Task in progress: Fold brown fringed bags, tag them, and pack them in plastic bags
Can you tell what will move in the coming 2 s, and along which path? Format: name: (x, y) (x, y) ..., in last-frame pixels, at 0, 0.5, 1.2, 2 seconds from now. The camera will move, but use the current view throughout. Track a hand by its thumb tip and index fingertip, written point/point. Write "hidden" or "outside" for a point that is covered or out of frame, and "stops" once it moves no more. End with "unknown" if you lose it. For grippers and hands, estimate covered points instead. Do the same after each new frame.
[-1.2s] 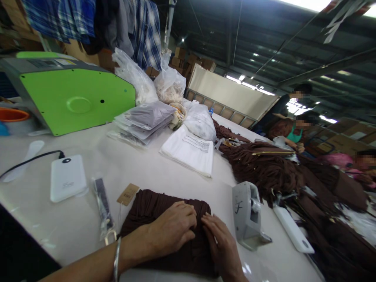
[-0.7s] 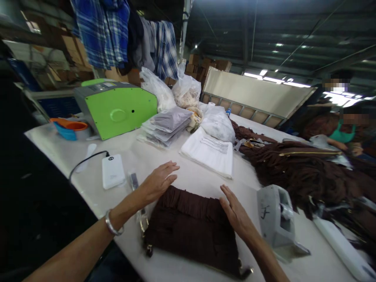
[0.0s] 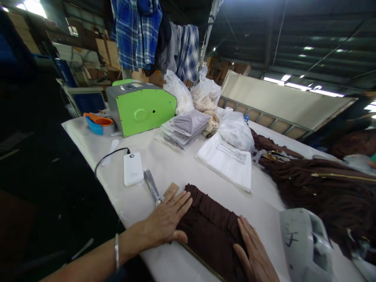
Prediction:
plastic-wrapped strap: (152, 186) (152, 186) (148, 197) outside
left hand: (187, 247)/(193, 203) (145, 192)/(160, 187) (148, 188)/(154, 191) outside
right hand: (237, 244)/(241, 222) (229, 245)/(233, 221) (201, 278)/(204, 253) outside/(174, 272)

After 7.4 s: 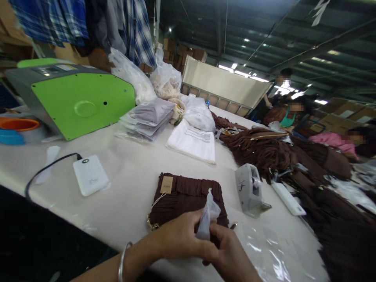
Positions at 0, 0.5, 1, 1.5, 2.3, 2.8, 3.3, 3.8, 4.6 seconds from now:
brown ruffled bag: (187, 200) (187, 200) (187, 200) (187, 200) (192, 184) (190, 186) (184, 181) stops
small translucent sheet: (207, 215) (202, 223) (197, 226) (193, 211) (189, 203) (183, 201) hidden hidden hidden
left hand: (220, 253)/(220, 229) (205, 238)/(207, 264) (196, 226)/(196, 228) (180, 194)/(178, 200) (187, 196)/(185, 171) (184, 185)/(182, 164) (191, 153)/(192, 153) (195, 149)/(194, 150) (199, 148)/(197, 151)
right hand: (196, 244)/(194, 246) (212, 217)/(207, 211) (202, 214)/(205, 220) (210, 200)/(208, 205) (196, 194)/(202, 174) (196, 192)/(200, 174) (201, 156)/(196, 153) (201, 150)/(201, 151) (201, 151)/(202, 154)

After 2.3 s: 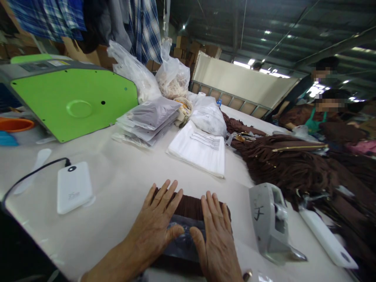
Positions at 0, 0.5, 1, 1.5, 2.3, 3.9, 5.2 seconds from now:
brown ruffled bag: (189, 218) (188, 212) (183, 201) stops
small translucent sheet: (185, 237) (179, 229) hidden hidden hidden hidden (185, 239)
clear printed plastic bag: (199, 149) (199, 149) (198, 144) (197, 144) (201, 145) (201, 150) (198, 163)
left hand: (183, 230)/(182, 193) (181, 209)/(180, 181) (195, 162)/(196, 162) (200, 158)/(199, 159) (205, 158)/(202, 160) (198, 164)/(199, 163) (165, 159)/(164, 162)
right hand: (195, 227)/(205, 200) (197, 218)/(204, 195) (207, 166)/(202, 162) (207, 160)/(207, 161) (207, 161)/(208, 165) (219, 175)/(215, 179) (232, 186)/(235, 185)

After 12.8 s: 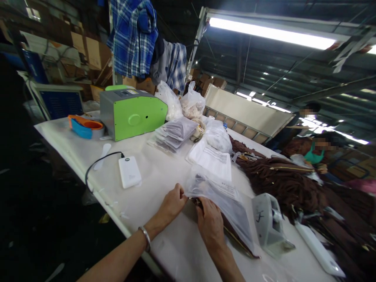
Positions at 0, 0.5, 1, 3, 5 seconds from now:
brown ruffled bag: (223, 211) (227, 211) (215, 204) (213, 201) hidden
plastic-wrapped strap: (198, 203) hidden hidden (208, 229) hidden
clear printed plastic bag: (220, 205) (223, 204) (213, 202) (212, 209) (208, 207)
left hand: (185, 197)/(183, 196) (191, 214)/(190, 220) (194, 250)/(193, 258) (208, 220)/(212, 219) (186, 223)/(187, 226)
right hand: (200, 207)/(196, 199) (204, 206)/(198, 205) (192, 207)/(187, 200) (212, 272)/(209, 265) unknown

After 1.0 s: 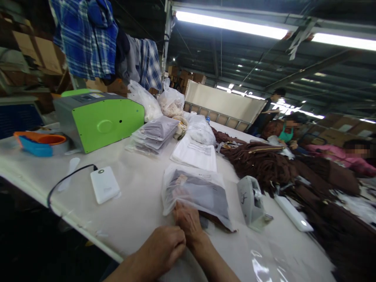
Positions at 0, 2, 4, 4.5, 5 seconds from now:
brown ruffled bag: (200, 197) (198, 195) hidden (192, 192) (192, 192)
clear printed plastic bag: (197, 196) (197, 203) (194, 201) (191, 201) (190, 205)
left hand: (180, 248)/(180, 257) (193, 215)/(198, 213) (173, 223)/(175, 226) (154, 232)/(157, 216) (148, 209)/(151, 211)
right hand: (177, 206)/(172, 200) (200, 265)/(197, 259) unknown

